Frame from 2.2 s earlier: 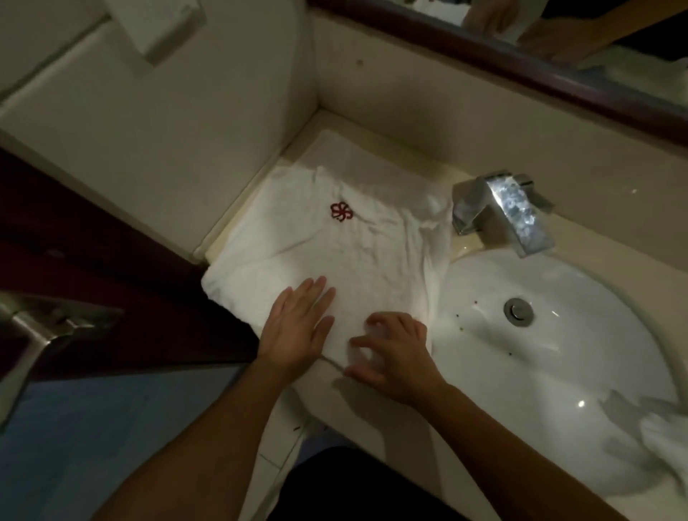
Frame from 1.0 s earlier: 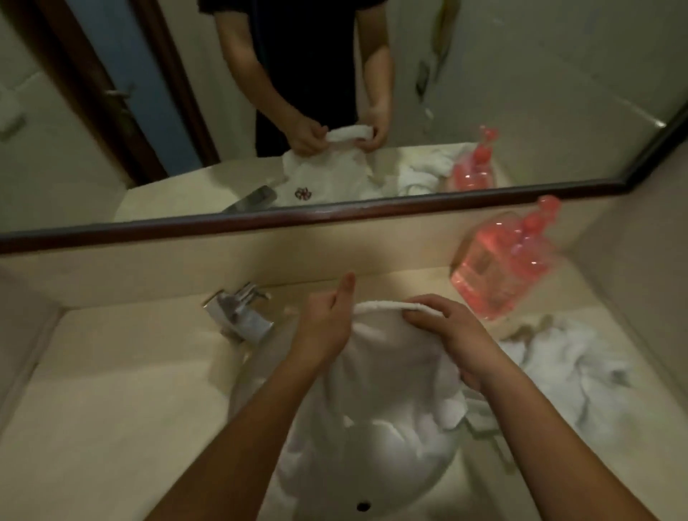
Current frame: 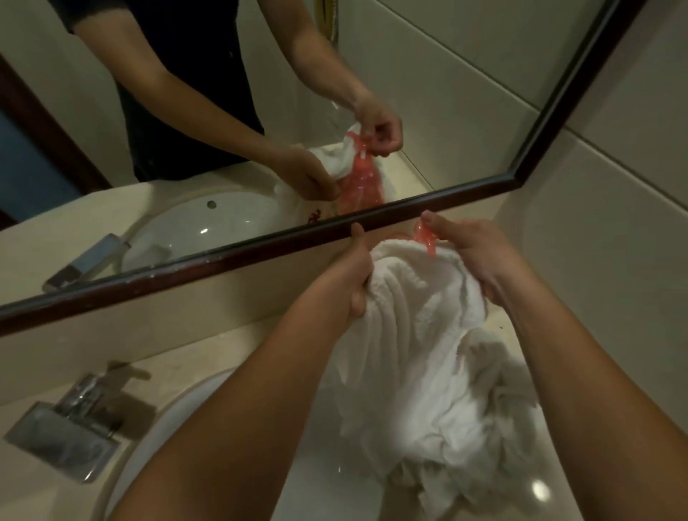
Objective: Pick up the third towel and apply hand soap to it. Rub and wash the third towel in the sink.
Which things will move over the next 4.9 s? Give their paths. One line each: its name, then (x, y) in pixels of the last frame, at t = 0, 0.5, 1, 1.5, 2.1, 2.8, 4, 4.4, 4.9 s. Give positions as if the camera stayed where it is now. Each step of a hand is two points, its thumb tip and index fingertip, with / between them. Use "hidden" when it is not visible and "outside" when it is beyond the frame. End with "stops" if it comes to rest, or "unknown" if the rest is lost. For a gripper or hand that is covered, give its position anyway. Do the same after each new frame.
white towel with red flower emblem: (406, 344) (411, 352) (354, 396) (252, 433) (251, 470) (271, 454) (256, 476) (247, 473) (261, 454)
left hand: (358, 219)/(399, 267) (355, 231)/(403, 276) (299, 272)/(340, 332) (142, 464)/(220, 440) (181, 389)/(237, 390) (208, 395)/(263, 413) (213, 444)/(234, 428) (201, 424)/(238, 433) (189, 412)/(232, 425)
right hand: (417, 213)/(426, 241) (429, 210)/(446, 247) (375, 319)/(372, 333) (139, 342)/(149, 338) (206, 405)/(220, 392) (276, 384)/(254, 391) (243, 428)/(245, 432) (234, 447)/(244, 438) (278, 406)/(288, 395)

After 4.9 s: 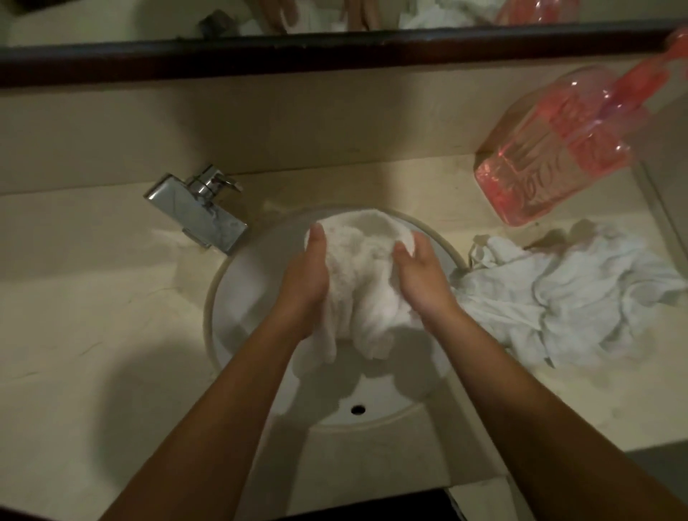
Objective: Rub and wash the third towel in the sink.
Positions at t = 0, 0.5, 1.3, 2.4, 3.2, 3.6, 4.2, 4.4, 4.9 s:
white towel with red flower emblem: (360, 285) (372, 320) (362, 295) (351, 288) (346, 300) (351, 304) (347, 315) (345, 309) (341, 307)
left hand: (316, 220)/(343, 249) (342, 205)/(375, 250) (293, 203)/(321, 245) (304, 215)/(344, 252) (312, 237)/(329, 235) (329, 246)/(339, 233) (322, 268)/(345, 255) (323, 261)/(349, 247) (304, 240)/(335, 248)
right hand: (394, 241)/(395, 238) (395, 268)/(374, 264) (413, 275)/(403, 269) (369, 253)/(347, 253) (363, 248)/(346, 243) (374, 252)/(357, 248) (366, 273)/(346, 257) (368, 261)/(345, 248) (361, 266)/(339, 255)

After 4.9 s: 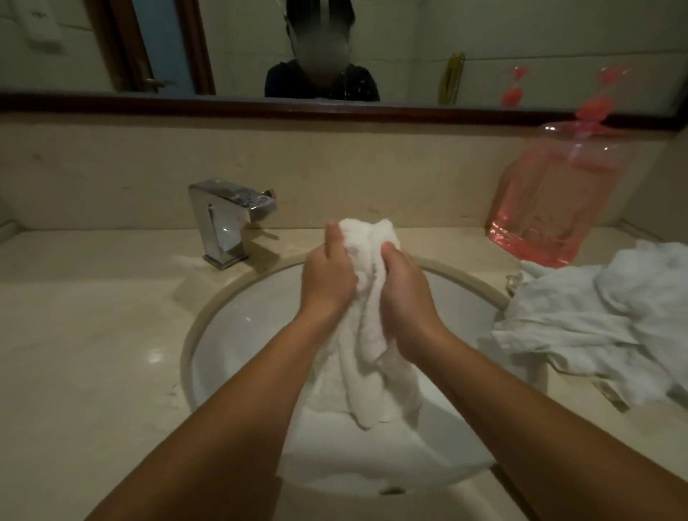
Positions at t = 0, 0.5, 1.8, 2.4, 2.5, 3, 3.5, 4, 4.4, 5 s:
white towel with red flower emblem: (363, 322) (379, 330) (366, 312) (372, 321) (358, 326) (367, 307) (382, 306) (375, 309) (369, 307) (375, 315)
left hand: (328, 219)/(358, 251) (377, 228)/(394, 266) (347, 222)/(357, 245) (354, 219)/(370, 248) (342, 216)/(361, 252) (330, 219)/(371, 249) (341, 246)/(361, 255) (362, 228)/(374, 257) (355, 221)/(365, 244) (361, 233)/(375, 253)
right hand: (387, 247)/(362, 247) (402, 236)/(377, 244) (381, 240)/(366, 248) (388, 221)/(371, 227) (368, 238)/(354, 234) (372, 278)/(370, 264) (411, 280)/(406, 269) (402, 229)/(394, 230) (394, 232)/(379, 234) (394, 236)/(382, 237)

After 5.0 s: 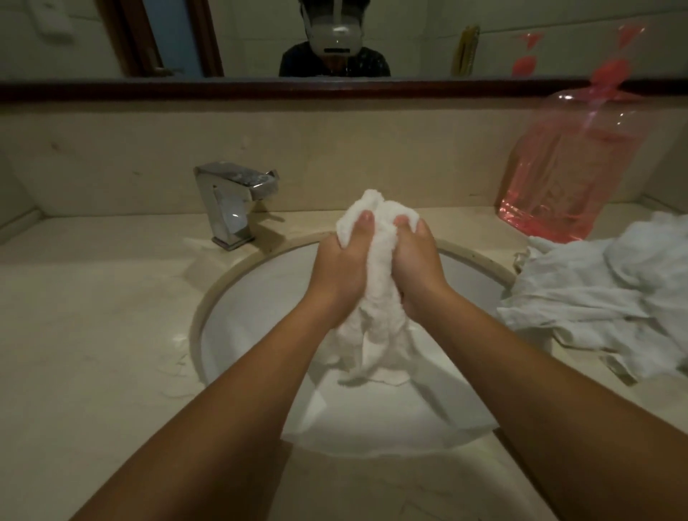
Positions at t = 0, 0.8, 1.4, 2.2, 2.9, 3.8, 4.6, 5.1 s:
white towel with red flower emblem: (377, 292) (355, 301) (376, 284) (381, 293) (375, 326) (372, 302) (364, 316) (371, 323)
left hand: (361, 210)/(376, 230) (287, 194)/(358, 221) (344, 208)/(376, 228) (372, 201)/(383, 219) (360, 199)/(398, 233) (329, 193)/(357, 228) (340, 206)/(369, 229) (345, 210)/(370, 248)
right hand: (396, 213)/(384, 215) (371, 239)/(361, 251) (402, 224)/(403, 216) (412, 193)/(396, 193) (372, 213)/(370, 220) (410, 207)/(406, 222) (375, 225)/(348, 232) (360, 260)/(364, 245)

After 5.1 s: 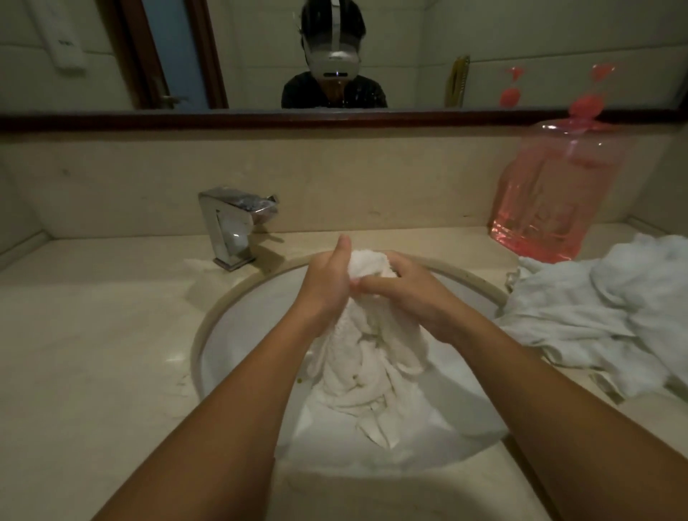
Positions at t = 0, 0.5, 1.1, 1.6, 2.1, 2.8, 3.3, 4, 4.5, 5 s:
white towel with red flower emblem: (368, 342) (381, 330) (369, 332) (359, 338) (357, 331) (378, 322) (381, 344) (373, 336) (379, 303) (378, 310)
left hand: (342, 233)/(366, 268) (354, 232)/(361, 264) (345, 222)/(366, 250) (343, 220)/(366, 257) (325, 224)/(354, 258) (324, 213)/(336, 262) (373, 225)/(388, 268) (356, 223)/(386, 260) (337, 217)/(380, 239) (313, 216)/(329, 246)
right hand: (357, 280)/(360, 266) (392, 246)/(386, 264) (386, 231)/(362, 246) (379, 234)/(361, 239) (352, 234)/(350, 249) (415, 242)/(411, 258) (400, 236)/(377, 248) (381, 234)/(372, 245) (390, 229)/(395, 229) (428, 251)/(436, 252)

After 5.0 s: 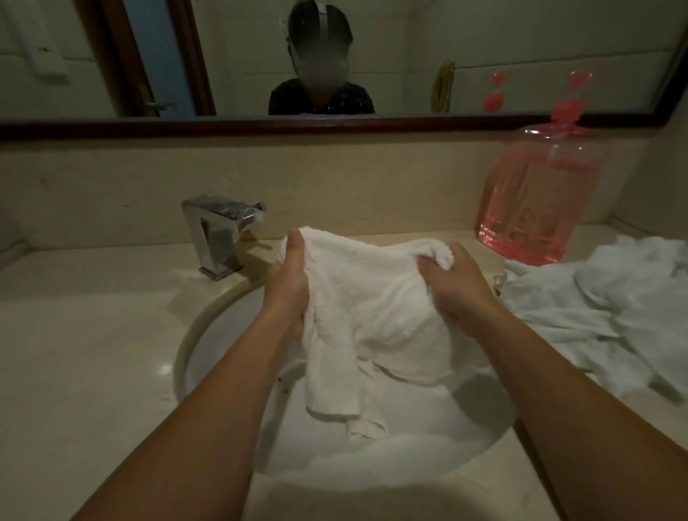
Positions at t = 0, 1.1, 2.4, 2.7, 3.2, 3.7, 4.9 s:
white towel with red flower emblem: (368, 317) (365, 336) (365, 316) (373, 312) (366, 331) (349, 331) (330, 342)
left hand: (299, 223)/(317, 252) (357, 233)/(379, 256) (300, 240)/(346, 267) (289, 244)/(349, 256) (331, 225)/(354, 243) (312, 222)/(340, 246) (245, 240)/(314, 264)
right hand: (416, 256)/(424, 257) (384, 237)/(373, 245) (412, 233)/(412, 224) (435, 236)/(431, 230) (386, 237)/(376, 242) (370, 244)/(357, 247) (380, 262)/(380, 265)

